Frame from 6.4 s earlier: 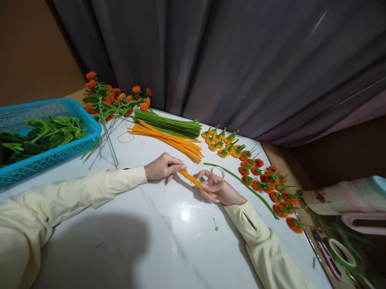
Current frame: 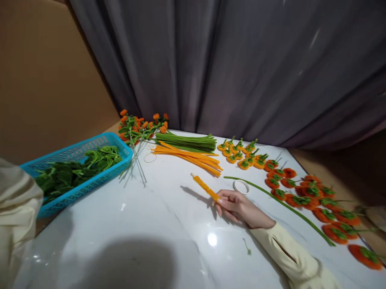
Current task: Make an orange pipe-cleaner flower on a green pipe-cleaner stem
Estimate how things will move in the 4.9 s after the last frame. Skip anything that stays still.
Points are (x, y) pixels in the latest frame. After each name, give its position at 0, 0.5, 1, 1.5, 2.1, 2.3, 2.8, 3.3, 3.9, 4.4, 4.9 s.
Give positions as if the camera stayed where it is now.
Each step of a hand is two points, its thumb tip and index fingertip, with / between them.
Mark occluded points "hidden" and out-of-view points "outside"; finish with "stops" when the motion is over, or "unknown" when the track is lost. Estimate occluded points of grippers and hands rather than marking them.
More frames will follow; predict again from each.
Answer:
coiled orange pipe cleaner: (206, 188) (207, 188) (205, 187) (206, 183) (210, 186) (210, 188) (212, 193) (211, 192) (208, 200) (209, 199) (210, 197)
thin wooden stick: (209, 190) (209, 190) (208, 190) (208, 186) (210, 187) (210, 188) (210, 191) (210, 192) (207, 199) (204, 198) (207, 194)
right hand: (217, 199)/(217, 208) (216, 198)/(219, 209) (215, 199)/(215, 208) (212, 196)/(208, 202) (216, 189)/(215, 201) (216, 189)/(211, 196) (216, 193)/(210, 193) (212, 195)/(210, 195) (209, 199)/(208, 217) (213, 203)/(212, 219) (209, 198)/(208, 202)

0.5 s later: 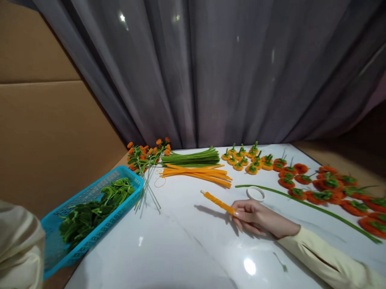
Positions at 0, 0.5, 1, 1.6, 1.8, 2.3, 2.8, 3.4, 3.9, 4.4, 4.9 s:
coiled orange pipe cleaner: (220, 203) (218, 203) (217, 198) (222, 200) (223, 203) (226, 208) (225, 206) (224, 216) (225, 214) stops
thin wooden stick: (222, 205) (221, 205) (220, 201) (222, 201) (223, 203) (223, 206) (224, 206) (223, 214) (219, 214) (221, 209) (224, 210)
right hand: (231, 212)/(238, 224) (230, 214)/(233, 223) (227, 211)/(224, 218) (228, 202)/(232, 216) (228, 203)/(226, 211) (229, 207)/(224, 208) (227, 209)/(225, 210) (225, 215)/(229, 236) (229, 218)/(233, 237) (224, 214)/(225, 218) (221, 222)/(221, 211)

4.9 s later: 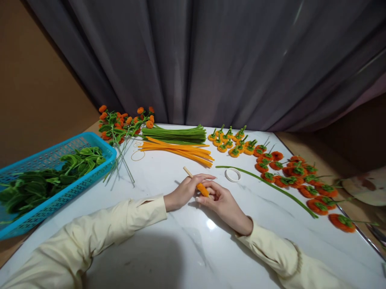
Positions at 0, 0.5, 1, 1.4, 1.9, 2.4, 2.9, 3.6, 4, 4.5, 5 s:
coiled orange pipe cleaner: (203, 189) (203, 191) (206, 194) (207, 193) (205, 189) (206, 190) (208, 186) (203, 178) (202, 175) (206, 181) (206, 179)
thin wooden stick: (201, 187) (201, 188) (201, 189) (201, 189) (203, 188) (203, 188) (207, 185) (204, 180) (203, 179) (207, 184) (206, 182)
left hand: (202, 176)/(216, 179) (206, 180)/(217, 179) (212, 185)/(217, 179) (211, 187)/(219, 177) (207, 175)/(219, 175) (204, 171)/(217, 175) (208, 174)/(216, 172) (201, 165)/(207, 170) (201, 163)/(208, 168) (208, 171)/(215, 174) (206, 170)/(214, 176)
right hand: (196, 198)/(198, 188) (199, 194)/(198, 192) (201, 195)/(198, 193) (203, 193)/(201, 191) (203, 193)/(202, 185) (202, 194)/(197, 181) (206, 190)/(203, 181) (209, 181)/(212, 180) (205, 182)/(202, 195) (206, 181)/(203, 193) (208, 180)/(204, 193)

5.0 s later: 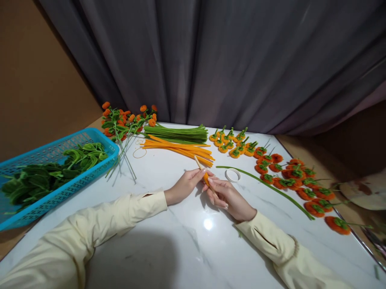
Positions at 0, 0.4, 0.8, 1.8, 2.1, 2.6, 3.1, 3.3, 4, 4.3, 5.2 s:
coiled orange pipe cleaner: (206, 178) (205, 178) (206, 177) (207, 177) (207, 176) (206, 178) (206, 179) (206, 179) (206, 181) (207, 185) (197, 185)
thin wooden stick: (207, 181) (206, 180) (205, 178) (205, 179) (206, 179) (204, 183) (202, 181) (203, 182) (204, 184) (205, 191) (191, 192)
left hand: (207, 169)/(215, 175) (207, 170)/(213, 177) (208, 170)/(212, 178) (208, 167)/(210, 179) (207, 166)/(210, 178) (209, 169)/(212, 177) (207, 173)/(213, 172) (208, 172)/(214, 175) (205, 168)/(210, 178) (209, 175)/(216, 183) (209, 172)/(209, 187)
right hand: (209, 179)/(204, 191) (207, 180)/(203, 192) (208, 180)/(203, 193) (212, 177)/(204, 192) (212, 178)/(204, 192) (211, 178)/(205, 193) (210, 177)/(206, 192) (210, 177)/(205, 192) (204, 189)/(206, 205) (201, 191)/(196, 204) (216, 169)/(216, 180)

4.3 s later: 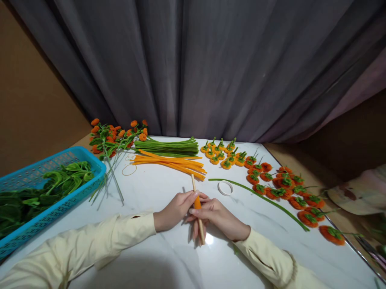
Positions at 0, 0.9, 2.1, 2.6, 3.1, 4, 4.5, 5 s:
coiled orange pipe cleaner: (197, 202) (188, 203) hidden hidden hidden hidden hidden (165, 218)
thin wooden stick: (198, 207) (182, 210) (194, 207) (187, 202) (185, 197) (189, 197) stops
long green pipe cleaner: (264, 197) (264, 197) (264, 197) (264, 197) (264, 197) (257, 198) (256, 211) (255, 228)
left hand: (199, 191)/(207, 199) (200, 188)/(200, 205) (201, 210)/(182, 216) (175, 204)/(161, 205) (161, 183)/(147, 187) unknown
right hand: (191, 210)/(187, 225) (205, 185)/(207, 196) (200, 195)/(205, 192) (201, 193)/(206, 191) (204, 190)/(208, 189) (232, 166)/(227, 168) unknown

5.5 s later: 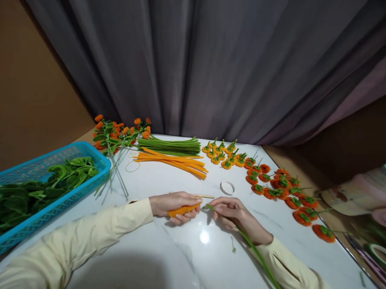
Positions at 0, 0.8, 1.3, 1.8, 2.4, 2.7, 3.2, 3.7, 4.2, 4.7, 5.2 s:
coiled orange pipe cleaner: (183, 210) (193, 218) (193, 213) (184, 209) (191, 210) (194, 213) (194, 209) (197, 213) (196, 213) (193, 210) (196, 213)
long green pipe cleaner: (252, 245) (251, 249) (249, 242) (249, 242) (247, 241) (248, 241) (247, 241) (245, 239) (246, 239) (245, 237) (243, 237)
left hand: (204, 200)/(198, 211) (210, 215)/(203, 228) (209, 210)/(201, 222) (204, 206)/(199, 218) (206, 206)/(200, 226) (207, 209)/(196, 221) (207, 206)/(196, 216) (209, 209)/(198, 220) (208, 209)/(196, 220) (206, 207)/(195, 217) (208, 210)/(197, 221)
right hand: (215, 206)/(210, 206) (209, 215)/(209, 217) (212, 214)/(214, 225) (215, 215)/(216, 224) (214, 215)/(214, 224) stops

